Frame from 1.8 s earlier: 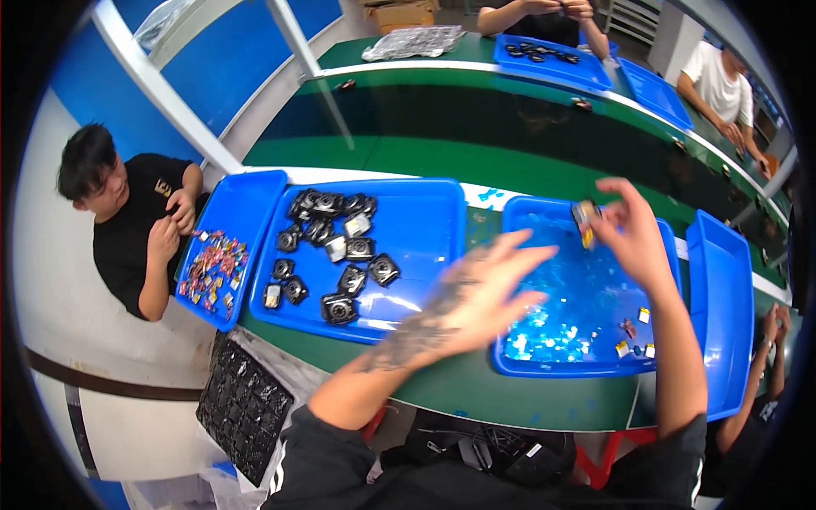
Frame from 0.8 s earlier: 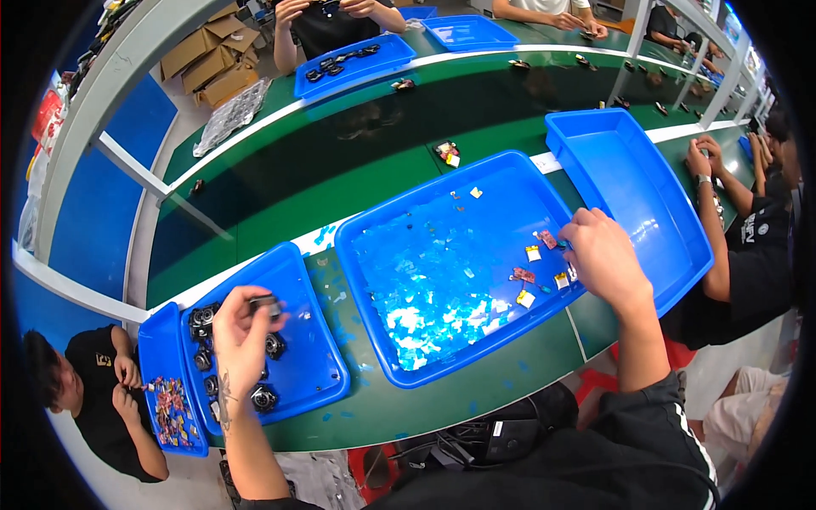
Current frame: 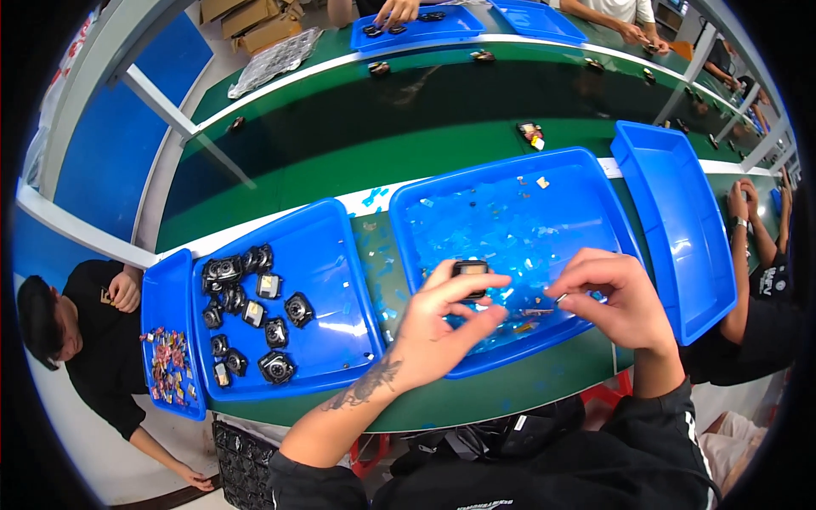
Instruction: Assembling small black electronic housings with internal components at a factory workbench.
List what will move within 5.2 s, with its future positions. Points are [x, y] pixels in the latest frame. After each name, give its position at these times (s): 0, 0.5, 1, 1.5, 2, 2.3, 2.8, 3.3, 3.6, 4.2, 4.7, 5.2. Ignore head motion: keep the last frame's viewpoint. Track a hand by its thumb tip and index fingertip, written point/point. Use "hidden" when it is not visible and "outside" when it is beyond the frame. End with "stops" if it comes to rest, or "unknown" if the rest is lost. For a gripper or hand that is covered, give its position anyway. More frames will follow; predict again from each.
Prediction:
small black housing: [471, 274] [473, 292] [451, 284] [467, 293] [440, 279] [463, 271] [487, 277] [493, 279] [496, 283] [483, 271] [486, 292] [498, 310]
red circuit board with battery: [538, 311] [511, 298] [497, 276] [515, 300] [539, 264] [495, 304] [508, 301] [501, 307] [501, 313] [498, 295] [506, 303] [510, 305]
left hand: [498, 316]/[505, 280] [504, 317]/[505, 303] [488, 297]/[490, 285] [498, 311]/[503, 298] [472, 292]/[474, 266] [469, 280]/[458, 233] [484, 296]/[484, 256] [488, 306]/[487, 260] [489, 308]/[489, 264] [468, 290]/[462, 243] [476, 313]/[499, 287] [490, 308]/[500, 301]
right hand: [562, 302]/[557, 292] [507, 299]/[515, 290] [539, 278]/[533, 261] [522, 286]/[524, 272] [558, 272]/[563, 256] [506, 309]/[508, 296] [504, 292]/[506, 284] [504, 295]/[506, 288] [503, 296]/[512, 293] [515, 303]/[524, 282] [517, 301]/[515, 291] [526, 304]/[524, 295]

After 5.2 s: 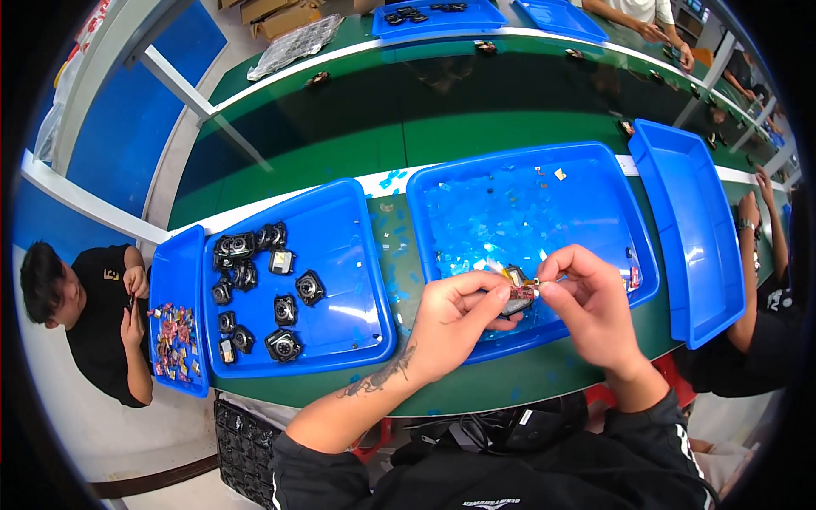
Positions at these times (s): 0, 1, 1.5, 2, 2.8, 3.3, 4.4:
small black housing: [514, 293] [492, 269] [459, 278] [512, 117] [535, 114] stops
small black housing: [310, 288] [310, 288] [310, 288] [318, 285] [452, 239] [449, 241] [475, 269]
red circuit board with battery: [524, 292] [493, 279] [459, 281] [507, 117] [533, 114] stops
red circuit board with battery: hidden hidden hidden [615, 281] [621, 281] [548, 286] [518, 275]
left hand: [504, 293]/[514, 287] [507, 293]/[501, 242] [506, 284]/[490, 228] [321, 306]/[311, 276] [429, 215]/[463, 222] [488, 286]/[495, 250] [505, 296]/[506, 288]
right hand: [540, 291]/[539, 282] [523, 283]/[540, 242] [524, 271]/[526, 221] [518, 123]/[527, 104] [610, 289]/[617, 278] [584, 277]/[577, 266] [542, 271]/[530, 253]

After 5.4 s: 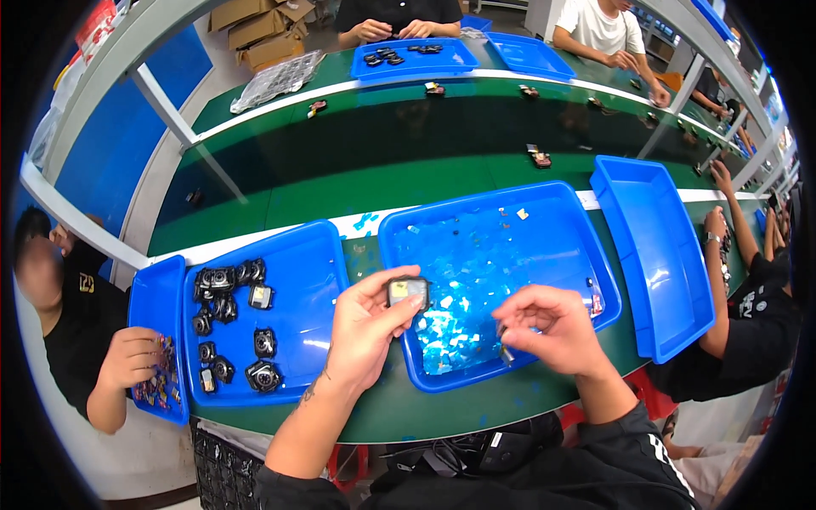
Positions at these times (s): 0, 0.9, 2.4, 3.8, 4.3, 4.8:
small black housing: [407, 293] [449, 291] [449, 288] [450, 307] [451, 309] [456, 310]
red circuit board with battery: [505, 342] [480, 317] [476, 310] [466, 313] stops
left hand: [419, 297]/[418, 278] [447, 308]/[442, 266] [449, 309]/[439, 262] [462, 328]/[464, 300] [460, 325]/[459, 280] [461, 325]/[443, 272]
right hand: [504, 334]/[501, 318] [486, 329]/[483, 314] [484, 322]/[493, 297] [477, 319]/[495, 293] [480, 322]/[498, 291] [475, 324]/[482, 285]

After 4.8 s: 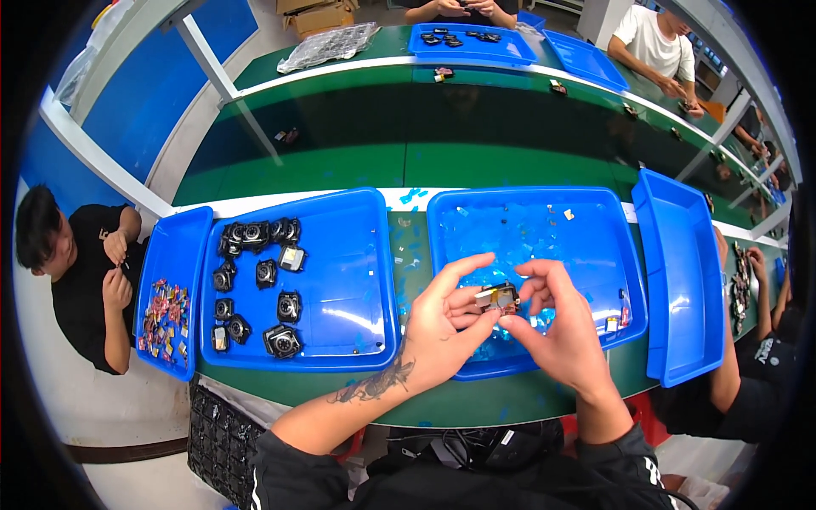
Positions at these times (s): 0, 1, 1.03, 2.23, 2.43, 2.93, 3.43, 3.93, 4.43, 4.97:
small black housing: [498, 300] [515, 154] [509, 155] [535, 158] stops
small black housing: [292, 258] hidden hidden [479, 265] [497, 287] [482, 290] [475, 288] [496, 274] [498, 278] [506, 282]
red circuit board with battery: [506, 305] [510, 154] [506, 155] [534, 158] stops
red circuit board with battery: [625, 312] hidden hidden [539, 312] [525, 314] [521, 321] [513, 305] [520, 327] [520, 301] [513, 312]
left hand: [497, 316]/[487, 258] [326, 257]/[313, 249] [308, 260]/[294, 253] [487, 287]/[500, 265] [521, 328]/[522, 305] [511, 327]/[510, 314] [504, 310]/[506, 299] [494, 300]/[493, 254] [497, 305]/[500, 262] [496, 306]/[503, 267]
right hand: [510, 316]/[525, 278] [511, 159]/[527, 144] [507, 162]/[522, 148] [567, 307]/[577, 291] [530, 312]/[536, 302] [524, 304]/[523, 309] [516, 310]/[512, 294] [521, 307]/[513, 287] [517, 296]/[513, 282] [514, 294]/[514, 286]

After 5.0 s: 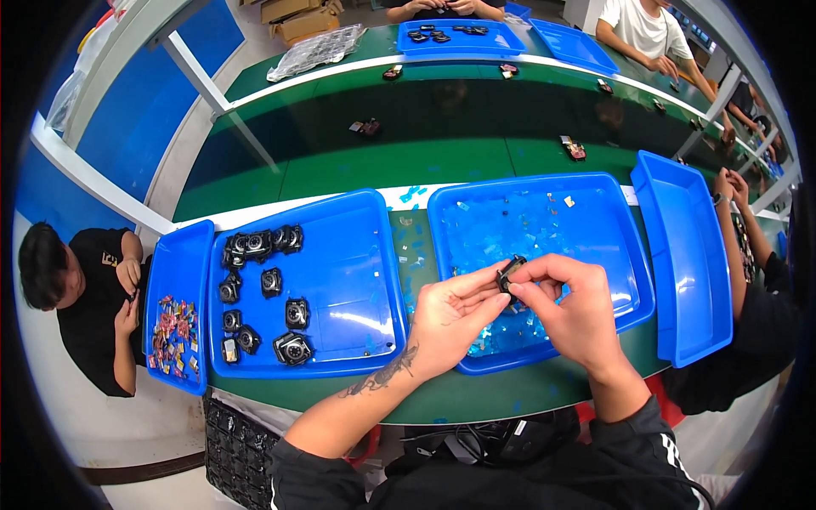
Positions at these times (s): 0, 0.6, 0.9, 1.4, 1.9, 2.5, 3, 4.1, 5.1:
small black housing: [511, 274] [487, 279] [471, 273] [468, 255] [503, 265] [506, 267] [515, 282] [498, 278] [500, 273]
red circuit board with battery: [520, 303] [515, 303] [507, 295] [562, 267] [503, 289] [506, 297] [513, 317] [518, 295] [505, 285]
left hand: [503, 299]/[507, 259] [506, 300]/[506, 290] [494, 291]/[489, 284] [472, 279]/[479, 266] [494, 287]/[495, 246] [497, 293]/[500, 255] [499, 300]/[502, 261] [494, 298]/[504, 283] [503, 300]/[503, 266]
right hand: [520, 285]/[520, 277] [519, 288]/[514, 278] [528, 279]/[524, 271] [578, 252]/[575, 236] [511, 286]/[519, 279] [508, 283]/[514, 275] [511, 284]/[542, 281] [533, 284]/[538, 269] [520, 287]/[538, 269]

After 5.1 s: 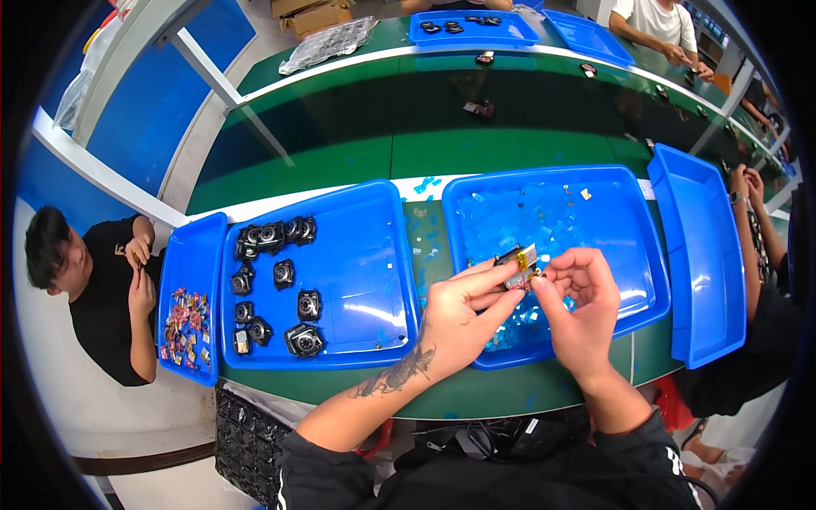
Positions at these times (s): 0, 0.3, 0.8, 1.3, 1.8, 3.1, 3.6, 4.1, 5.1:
small black housing: [515, 266] [523, 262] [529, 257] [556, 152] [581, 124] [634, 132] stops
red circuit board with battery: [520, 279] [525, 272] [525, 260] [556, 155] [579, 127] [634, 132] stops
left hand: [518, 295]/[519, 260] [524, 289]/[523, 244] [523, 281]/[503, 228] [457, 323]/[441, 288] unknown
right hand: [535, 281]/[554, 263] [539, 275]/[559, 261] [536, 271]/[546, 232] [556, 166]/[556, 130] [570, 133]/[579, 119] [560, 340]/[560, 339] [733, 264]/[732, 264] unknown

